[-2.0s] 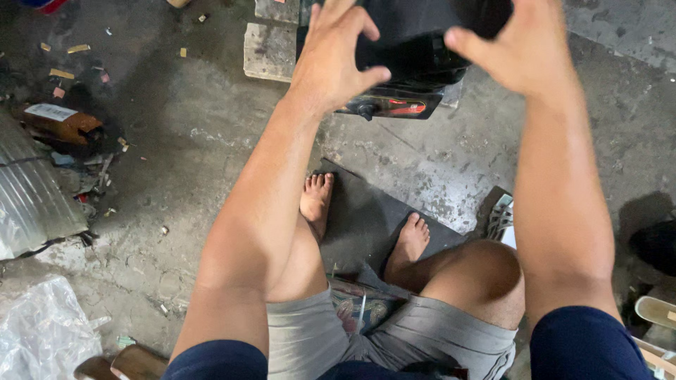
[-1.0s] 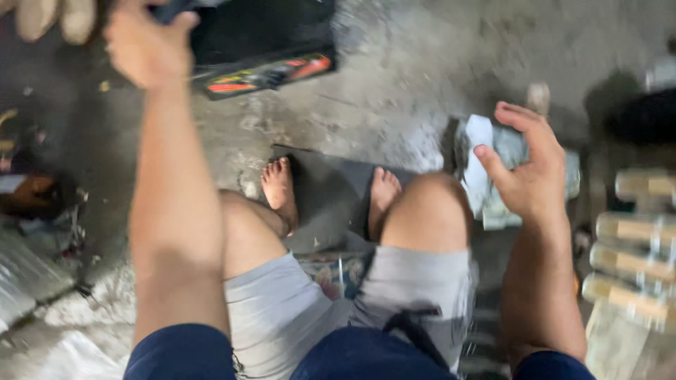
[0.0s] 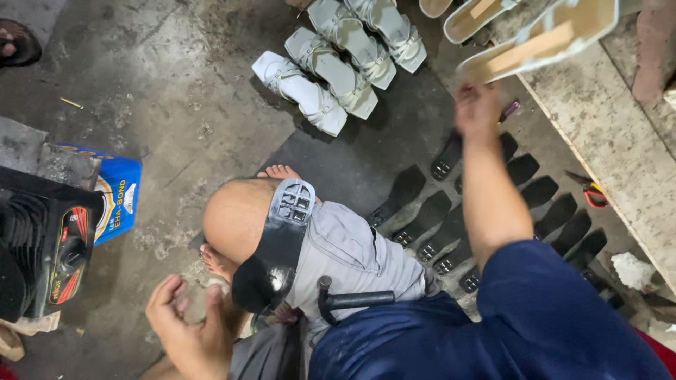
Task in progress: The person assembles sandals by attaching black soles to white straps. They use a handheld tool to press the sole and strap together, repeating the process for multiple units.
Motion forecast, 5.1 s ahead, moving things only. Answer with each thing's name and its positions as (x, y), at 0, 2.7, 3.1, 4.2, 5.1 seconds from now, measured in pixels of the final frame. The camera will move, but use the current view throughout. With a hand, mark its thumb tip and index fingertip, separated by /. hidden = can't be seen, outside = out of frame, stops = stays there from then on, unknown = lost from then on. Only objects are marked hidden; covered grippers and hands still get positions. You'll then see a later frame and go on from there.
black sole: (277, 248) (277, 248) (273, 202) (257, 307) (259, 314)
white strappy sandal upper: (544, 40) outside (63, 323) (207, 368) (202, 378)
left hand: (219, 290)/(187, 281) outside (68, 278)/outside (174, 371)/(151, 330) (181, 358)/(157, 332)
right hand: (475, 71)/(482, 60) outside (288, 174)/(278, 150) (256, 280)/(236, 269) (247, 295)/(229, 279)

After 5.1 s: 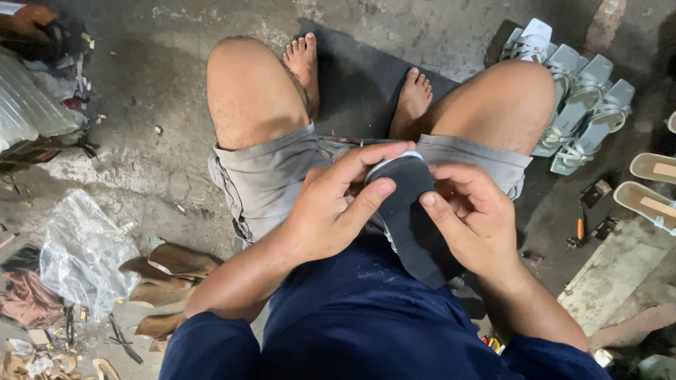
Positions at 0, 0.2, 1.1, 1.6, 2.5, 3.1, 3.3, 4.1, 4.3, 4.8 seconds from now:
black sole: (416, 220) (416, 221) (449, 191) (451, 176) (427, 184) (406, 141) (408, 151) (409, 134) (426, 142) (436, 140)
white strappy sandal upper: (384, 216) (384, 218) (431, 161) (417, 152) (424, 146) (396, 178) (397, 178) (398, 155) (412, 159) (421, 154)
left hand: (390, 185)/(400, 145) (390, 183)/(398, 147) (418, 231)/(417, 196) (423, 203)/(429, 197) (407, 158)/(406, 132) (316, 115)/(309, 88) (352, 136)/(334, 119) (436, 174)/(453, 155) (444, 172)/(451, 158) (437, 168)/(446, 154)
right hand: (428, 199)/(435, 174) (425, 200)/(439, 174) (487, 159)/(503, 148) (501, 145)/(516, 129) (468, 164)/(485, 137) (454, 203)/(472, 158) (452, 180)/(459, 154) (453, 174)/(463, 159) (463, 176)/(468, 159) (478, 177)/(475, 162)

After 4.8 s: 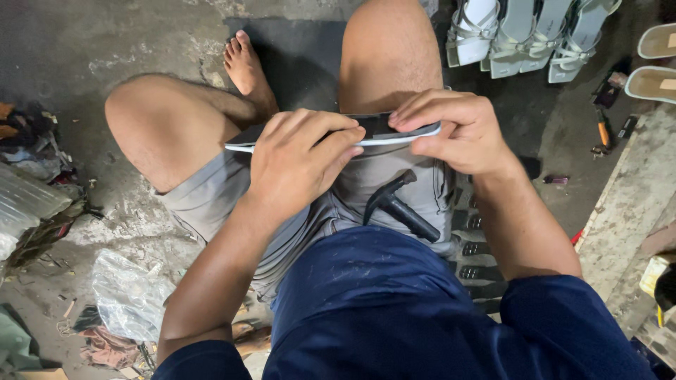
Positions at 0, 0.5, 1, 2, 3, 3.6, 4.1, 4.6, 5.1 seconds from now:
black sole: (343, 125) (352, 129) (421, 205) (354, 189) (356, 132) (358, 143) (352, 143) (358, 160) hidden
white strappy sandal upper: (338, 141) (348, 143) (418, 228) (365, 215) (363, 155) (363, 176) (354, 185) (366, 195) (332, 122)
left hand: (358, 151)/(358, 135) (353, 151)/(350, 138) (400, 224)/(401, 203) (337, 286)/(314, 260) (336, 201)/(322, 187) (336, 201)/(322, 187) (330, 210)/(313, 196) (320, 255)/(306, 212) (257, 179)/(253, 153)
right hand: (411, 143)/(404, 127) (424, 138)/(411, 125) (532, 273)/(515, 232) (352, 280)/(343, 238) (336, 194)/(339, 181) (362, 174)/(363, 164) (363, 182)/(363, 173) (384, 181)/(392, 166) (392, 221)/(406, 192)

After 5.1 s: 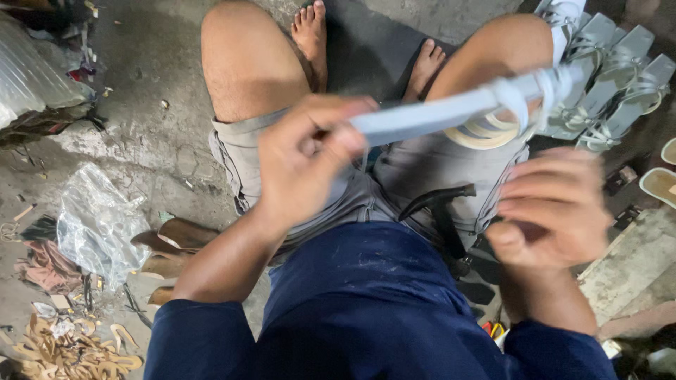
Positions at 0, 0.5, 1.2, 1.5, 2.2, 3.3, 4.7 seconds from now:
black sole: hidden hidden hidden (396, 148) (377, 174) (377, 172) (376, 180)
white strappy sandal upper: (459, 109) (385, 108) (401, 160) (383, 153) (364, 174) (365, 174) (363, 179)
black-handled hammer: (444, 222) hidden hidden hidden (462, 230) (443, 207) (444, 172)
left hand: (357, 140)/(360, 114) (324, 105)/(363, 97) (387, 138)/(396, 132) (403, 166)/(344, 70) (364, 219)/(366, 105) (372, 204)/(362, 119) (351, 203)/(351, 90)
right hand: (485, 220)/(501, 199) (434, 170)/(441, 142) (416, 168)/(419, 161) (397, 205)/(409, 168) (424, 238)/(425, 219) (395, 216)/(397, 203) (398, 185)/(398, 170)

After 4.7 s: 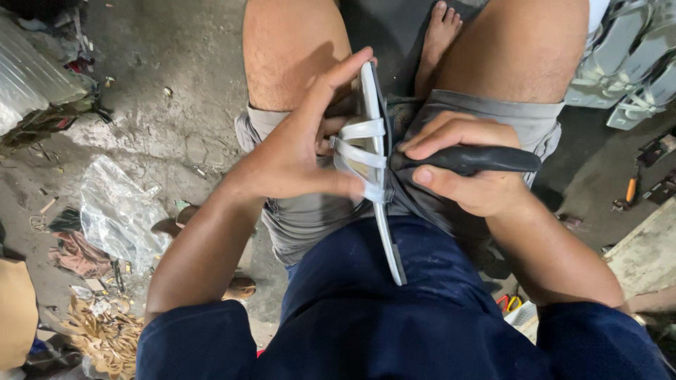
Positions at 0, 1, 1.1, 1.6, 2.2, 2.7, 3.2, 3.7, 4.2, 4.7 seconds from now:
black sole: (390, 169) (401, 142) (407, 127) (421, 153) (426, 163) (443, 134) (423, 121) (415, 189) (405, 205) (401, 206)
white strappy sandal upper: (375, 169) (388, 154) (393, 142) (405, 161) (408, 171) (418, 139) (400, 146) (399, 186) (392, 196) (388, 197)
black-handled hammer: (470, 159) (508, 121) (512, 127) (527, 189) (532, 195) (576, 212) (510, 140) (507, 223) (469, 229) (467, 222)
left hand: (362, 197)/(358, 62) (378, 130)/(373, 44) (388, 133)/(379, 47) (410, 188)/(413, 115) (415, 180)/(425, 137) (425, 178)/(428, 76) (418, 132)/(424, 49) (404, 243)/(444, 125) (398, 237)/(426, 172) (395, 228)/(418, 184)
right hand: (415, 174)/(414, 156) (437, 146)/(435, 126) (446, 146)/(445, 124) (452, 195)/(452, 177) (456, 196)/(463, 175) (475, 205)/(482, 175) (470, 152)/(468, 129) (447, 238)/(446, 223) (422, 236)/(424, 222) (423, 233)/(424, 219)

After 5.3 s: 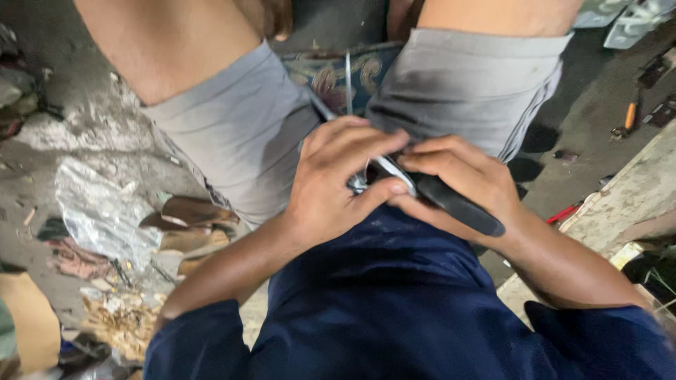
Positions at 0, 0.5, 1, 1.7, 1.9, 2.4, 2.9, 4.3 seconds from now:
black sole: (395, 164) (361, 126) (372, 133) (373, 138) (377, 127) (378, 126) (378, 140) hidden
white strappy sandal upper: (378, 167) (353, 133) (364, 136) (364, 138) (367, 132) (369, 131) (367, 140) (492, 24)
black-handled hammer: (452, 203) (465, 204) (470, 197) (467, 200) (472, 216) (474, 212) (480, 191) hidden
left hand: (400, 193)/(393, 140) (371, 215)/(332, 91) (375, 220)/(365, 108) (373, 226)/(367, 150) (382, 236)/(380, 146) (384, 232)/(387, 155) (376, 228)/(376, 106) (377, 140)/outside
right hand: (400, 197)/(411, 159) (411, 218)/(409, 199) (413, 217)/(412, 198) (412, 225)/(409, 209) (412, 233)/(414, 218) (416, 236)/(416, 220) (423, 227)/(421, 213) (482, 181)/(519, 158)

